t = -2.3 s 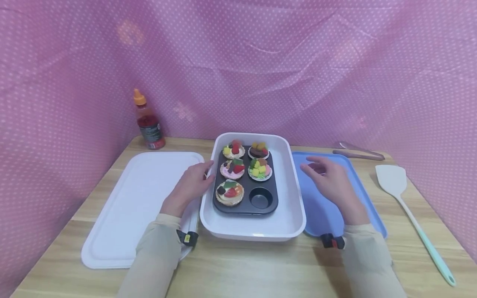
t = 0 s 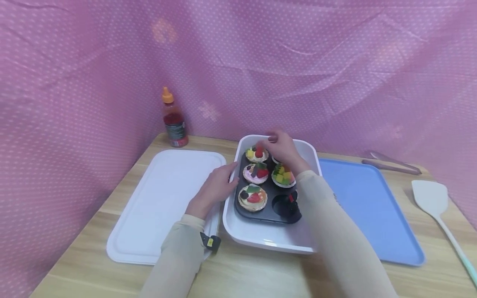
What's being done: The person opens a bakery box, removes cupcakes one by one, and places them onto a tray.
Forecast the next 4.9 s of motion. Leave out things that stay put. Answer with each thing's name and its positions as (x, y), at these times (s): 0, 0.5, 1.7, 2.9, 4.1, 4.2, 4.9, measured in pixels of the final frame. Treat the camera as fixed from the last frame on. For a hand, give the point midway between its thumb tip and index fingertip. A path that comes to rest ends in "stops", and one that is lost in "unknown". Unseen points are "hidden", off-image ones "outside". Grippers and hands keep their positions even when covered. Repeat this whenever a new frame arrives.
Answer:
right hand: (259, 138) (256, 142) (251, 152) stops

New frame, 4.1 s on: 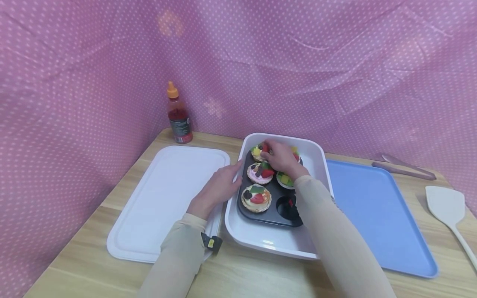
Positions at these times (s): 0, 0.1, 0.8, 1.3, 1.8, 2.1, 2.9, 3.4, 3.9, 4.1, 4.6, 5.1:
cream cupcake with strawberry and yellow fruit: (261, 153) (261, 153) (261, 153) (261, 153) (261, 152) (262, 149) (262, 149) (263, 149) (264, 149) (265, 147) (267, 145) (277, 146)
right hand: (258, 151) (258, 152) (259, 151) (259, 152) (259, 150) (260, 143) (260, 142) (260, 143) (263, 141) (264, 139) (267, 135) (277, 136)

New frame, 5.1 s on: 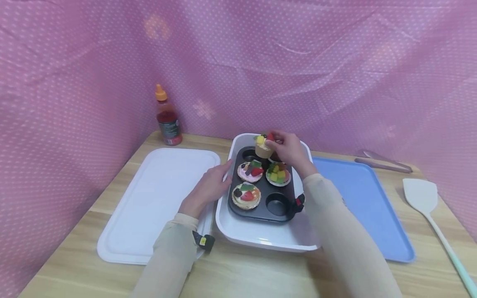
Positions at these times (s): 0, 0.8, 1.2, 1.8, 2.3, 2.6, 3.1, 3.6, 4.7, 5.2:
cream cupcake with strawberry and yellow fruit: (265, 146) (287, 145) (308, 147) (334, 151) (336, 154) (335, 158) (334, 162) (331, 163) stops
right hand: (264, 136) (283, 134) (301, 135) (322, 138) (327, 143) (328, 147) (328, 152) (327, 154) (325, 157) (324, 158)

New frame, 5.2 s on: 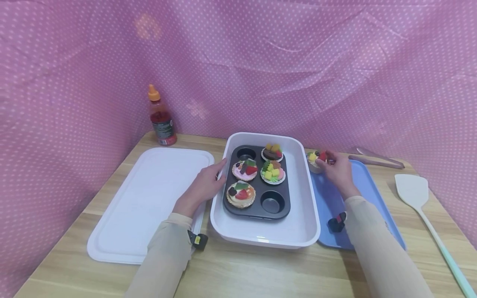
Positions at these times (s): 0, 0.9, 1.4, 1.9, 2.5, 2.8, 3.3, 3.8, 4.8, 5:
right hand: (317, 155) (321, 153) (324, 143) (316, 129) (303, 124) (296, 124) (287, 131) (279, 136) (273, 143) (271, 145)

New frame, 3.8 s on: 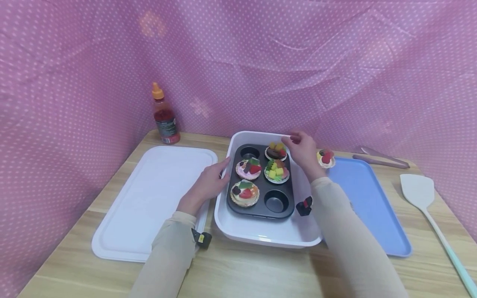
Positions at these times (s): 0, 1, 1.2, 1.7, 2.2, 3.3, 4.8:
right hand: (283, 135) (277, 142) (275, 144) (272, 147) (272, 147) (270, 150) (268, 152)

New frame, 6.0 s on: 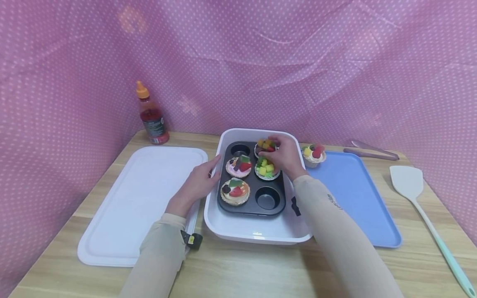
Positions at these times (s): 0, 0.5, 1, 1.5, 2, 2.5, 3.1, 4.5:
chocolate cupcake with orange fruit: (266, 148) (265, 147) (267, 145) (269, 144) (269, 143) (275, 141) (289, 131) (346, 146)
right hand: (261, 146) (261, 145) (263, 141) (266, 139) (265, 139) (270, 136) (288, 124) (345, 138)

